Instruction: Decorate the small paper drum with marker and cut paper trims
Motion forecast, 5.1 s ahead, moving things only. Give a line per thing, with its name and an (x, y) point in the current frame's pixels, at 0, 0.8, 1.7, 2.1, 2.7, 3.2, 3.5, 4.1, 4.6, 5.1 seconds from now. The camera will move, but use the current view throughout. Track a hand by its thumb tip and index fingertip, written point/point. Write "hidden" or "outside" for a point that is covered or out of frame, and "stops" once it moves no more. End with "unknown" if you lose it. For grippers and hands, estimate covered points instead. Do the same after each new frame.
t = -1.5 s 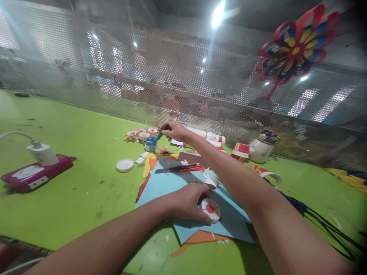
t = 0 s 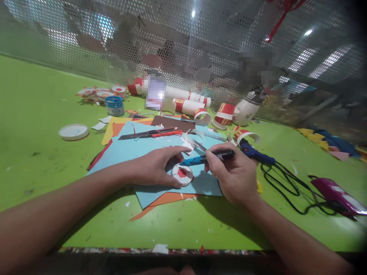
black marker with blue-painted tip: (206, 159) (204, 160) (211, 161) (206, 161) (204, 162) (205, 164) (212, 160) (207, 163) (206, 163) (203, 166)
right hand: (207, 154)/(208, 157) (203, 156)/(205, 158) (212, 156)/(213, 158) (205, 158)/(208, 159) (202, 159)/(205, 160) (203, 161)/(205, 162) (211, 158)/(214, 159) (204, 161)/(209, 161) (203, 161)/(207, 161) (198, 164)/(202, 166)

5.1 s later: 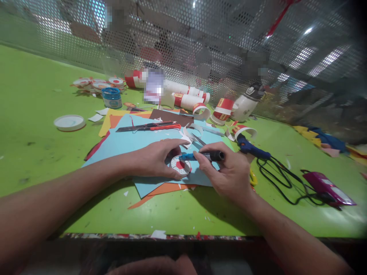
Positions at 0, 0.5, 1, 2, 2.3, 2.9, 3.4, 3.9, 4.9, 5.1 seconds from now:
black marker with blue-painted tip: (201, 157) (215, 152) (206, 152) (198, 158) (205, 156) (206, 155) (202, 155) (201, 156) (204, 154) (203, 154)
right hand: (196, 155)/(200, 157) (215, 145)/(217, 149) (207, 145)/(207, 148) (194, 158)/(196, 156) (203, 155)/(203, 153) (205, 151)/(206, 152) (201, 153)/(201, 154) (197, 153)/(200, 155) (202, 149)/(204, 152) (202, 150)/(203, 153)

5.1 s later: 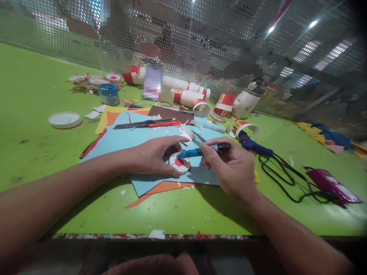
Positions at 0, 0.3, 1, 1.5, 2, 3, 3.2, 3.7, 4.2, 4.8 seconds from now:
black marker with blue-painted tip: (204, 151) (202, 151) (211, 147) (205, 149) (204, 150) (208, 150) (205, 152) (203, 151) (202, 151) (208, 150)
right hand: (202, 147)/(203, 150) (200, 146)/(202, 150) (210, 139)/(213, 146) (202, 145)/(206, 149) (201, 145)/(205, 148) (206, 145)/(210, 150) (202, 146)/(205, 150) (200, 147)/(204, 151) (198, 146)/(203, 152) (205, 142)/(208, 150)

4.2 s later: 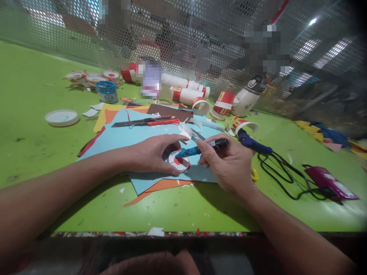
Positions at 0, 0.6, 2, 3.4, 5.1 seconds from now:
black marker with blue-painted tip: (201, 149) (207, 148) (203, 146) (224, 124) hidden
left hand: (180, 172)/(188, 140) (181, 172)/(188, 141) (180, 172)/(190, 140) (179, 176)/(187, 142) (176, 177)/(189, 148)
right hand: (198, 144)/(202, 150) (204, 140)/(208, 147) (199, 138)/(204, 147) (231, 118)/(224, 121) unknown

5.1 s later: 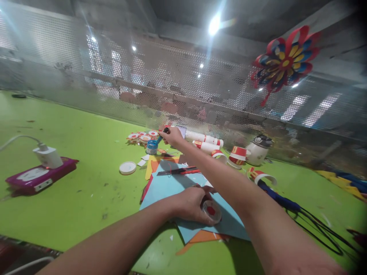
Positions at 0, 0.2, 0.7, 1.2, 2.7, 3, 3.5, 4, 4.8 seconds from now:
black marker with blue-painted tip: hidden (163, 137) (161, 139) (162, 140) (242, 198) (237, 199) (234, 202) stops
left hand: (215, 228)/(220, 200) (215, 229)/(218, 197) (216, 228)/(217, 194) (216, 228)/(217, 194) (216, 226)/(216, 191) stops

